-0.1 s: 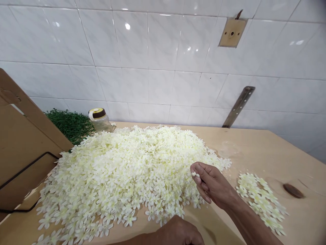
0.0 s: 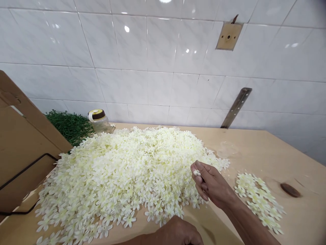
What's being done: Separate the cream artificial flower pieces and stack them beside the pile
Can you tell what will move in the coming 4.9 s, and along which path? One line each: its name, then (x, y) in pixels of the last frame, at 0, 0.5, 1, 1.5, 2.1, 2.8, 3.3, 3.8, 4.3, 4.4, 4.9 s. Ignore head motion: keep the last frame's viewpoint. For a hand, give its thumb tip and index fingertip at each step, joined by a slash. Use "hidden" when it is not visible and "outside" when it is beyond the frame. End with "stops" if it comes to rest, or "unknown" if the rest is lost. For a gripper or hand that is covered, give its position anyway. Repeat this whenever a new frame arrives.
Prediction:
cream artificial flower stack: (197, 173) (194, 172) (191, 173) (183, 186) (179, 187) (181, 183) (177, 187) (176, 184) (178, 177) (177, 177) (170, 174)
right hand: (196, 163)/(193, 175) (192, 176)/(187, 170) (188, 178)/(186, 173) (181, 196)/(181, 189) (184, 192)/(182, 187) (186, 178)/(185, 176) (179, 182)/(180, 171) (181, 179)/(177, 172) (183, 178)/(180, 170) stops

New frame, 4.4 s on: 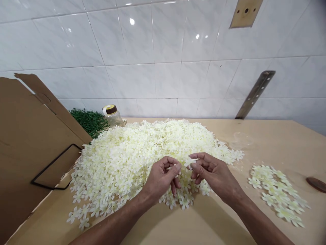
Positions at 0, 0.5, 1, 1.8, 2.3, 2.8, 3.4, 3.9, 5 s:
cream artificial flower stack: (185, 165) (179, 162) (184, 170) stops
left hand: (181, 165)/(180, 168) (180, 164)/(177, 158) (183, 166)/(183, 166) (182, 165)/(185, 172) (183, 167)/(185, 178) (183, 166)/(183, 176) (187, 171)/(185, 174) (184, 172)/(183, 174) (183, 169)/(181, 172)
right hand: (192, 165)/(189, 159) (191, 165)/(190, 160) (186, 173)/(183, 165) (189, 171)/(185, 165) (186, 173)/(186, 174) (190, 168)/(187, 172) (189, 167)/(188, 173) (188, 169)/(184, 170) (190, 166)/(189, 170)

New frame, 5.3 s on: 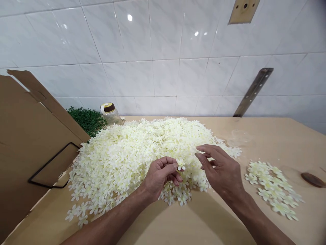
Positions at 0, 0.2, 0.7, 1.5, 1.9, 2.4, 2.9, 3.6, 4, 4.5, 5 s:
right hand: (200, 155)/(197, 152) (200, 155)/(196, 150) (185, 168)/(181, 162) (187, 165)/(187, 172) (187, 165)/(186, 173) (187, 164)/(188, 172) (186, 164)/(184, 168) (187, 164)/(187, 169) (186, 164)/(185, 166) (195, 154)/(194, 162) (195, 158)/(193, 154)

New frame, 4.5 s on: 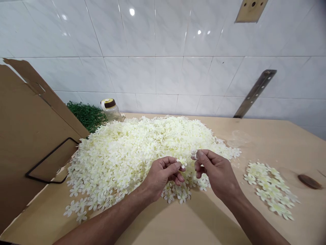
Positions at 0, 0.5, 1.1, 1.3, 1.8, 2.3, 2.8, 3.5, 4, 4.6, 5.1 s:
right hand: (197, 153)/(195, 161) (197, 157)/(195, 153) (187, 168)/(183, 166) (187, 168)/(185, 169) (186, 165)/(184, 171) (188, 162)/(188, 170) (197, 153)/(197, 165) (196, 155)/(194, 156) (202, 152)/(198, 150) (196, 155)/(192, 156) (240, 136)/(241, 135)

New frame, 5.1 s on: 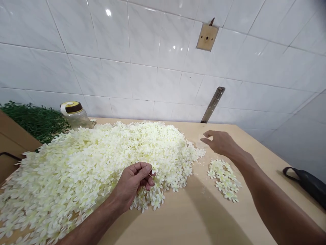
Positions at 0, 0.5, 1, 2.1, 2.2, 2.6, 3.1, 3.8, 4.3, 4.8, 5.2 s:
cream artificial flower stack: (154, 169) (154, 169) (154, 167) (163, 181) (162, 181) (161, 180) (163, 179) (165, 176) (162, 180) (161, 174) (161, 175)
left hand: (153, 166)/(153, 175) (153, 167)/(153, 176) (151, 166)/(152, 174) (160, 180)/(160, 184) (159, 180)/(160, 184) (159, 179)/(159, 185) (159, 177)/(160, 182) (151, 173)/(158, 174) (160, 183)/(163, 181) (159, 177)/(160, 179) (162, 174)/(159, 183)
right hand: (203, 139)/(204, 138) (196, 148)/(202, 149) (198, 146)/(204, 148) (165, 177)/(159, 176) (165, 177)/(160, 178) (163, 180)/(165, 185) (165, 179)/(165, 188) (166, 173)/(166, 182) (165, 180)/(165, 186) (164, 175)/(165, 183) (163, 175)/(164, 183)

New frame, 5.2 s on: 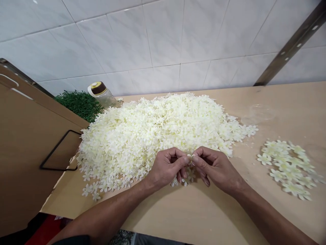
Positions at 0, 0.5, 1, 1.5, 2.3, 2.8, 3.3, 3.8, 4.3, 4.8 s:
cream artificial flower stack: (190, 157) (190, 156) (179, 148) (181, 146) (176, 143) (174, 144) (174, 144) (179, 148) stops
left hand: (192, 158)/(188, 165) (186, 151)/(185, 159) (176, 144)/(178, 151) (179, 148)/(178, 147) (172, 141)/(173, 146) (171, 140)/(171, 146) (172, 141)/(173, 147) (176, 146)/(178, 151) (178, 148)/(179, 155) (177, 146)/(177, 151)
right hand: (193, 158)/(194, 165) (190, 158)/(194, 167) (184, 145)/(185, 158) (186, 146)/(184, 156) (191, 139)/(192, 152) (188, 144)/(189, 159) (192, 140)/(193, 142) (180, 151)/(180, 152) (183, 148)/(187, 159) (185, 144)/(188, 156)

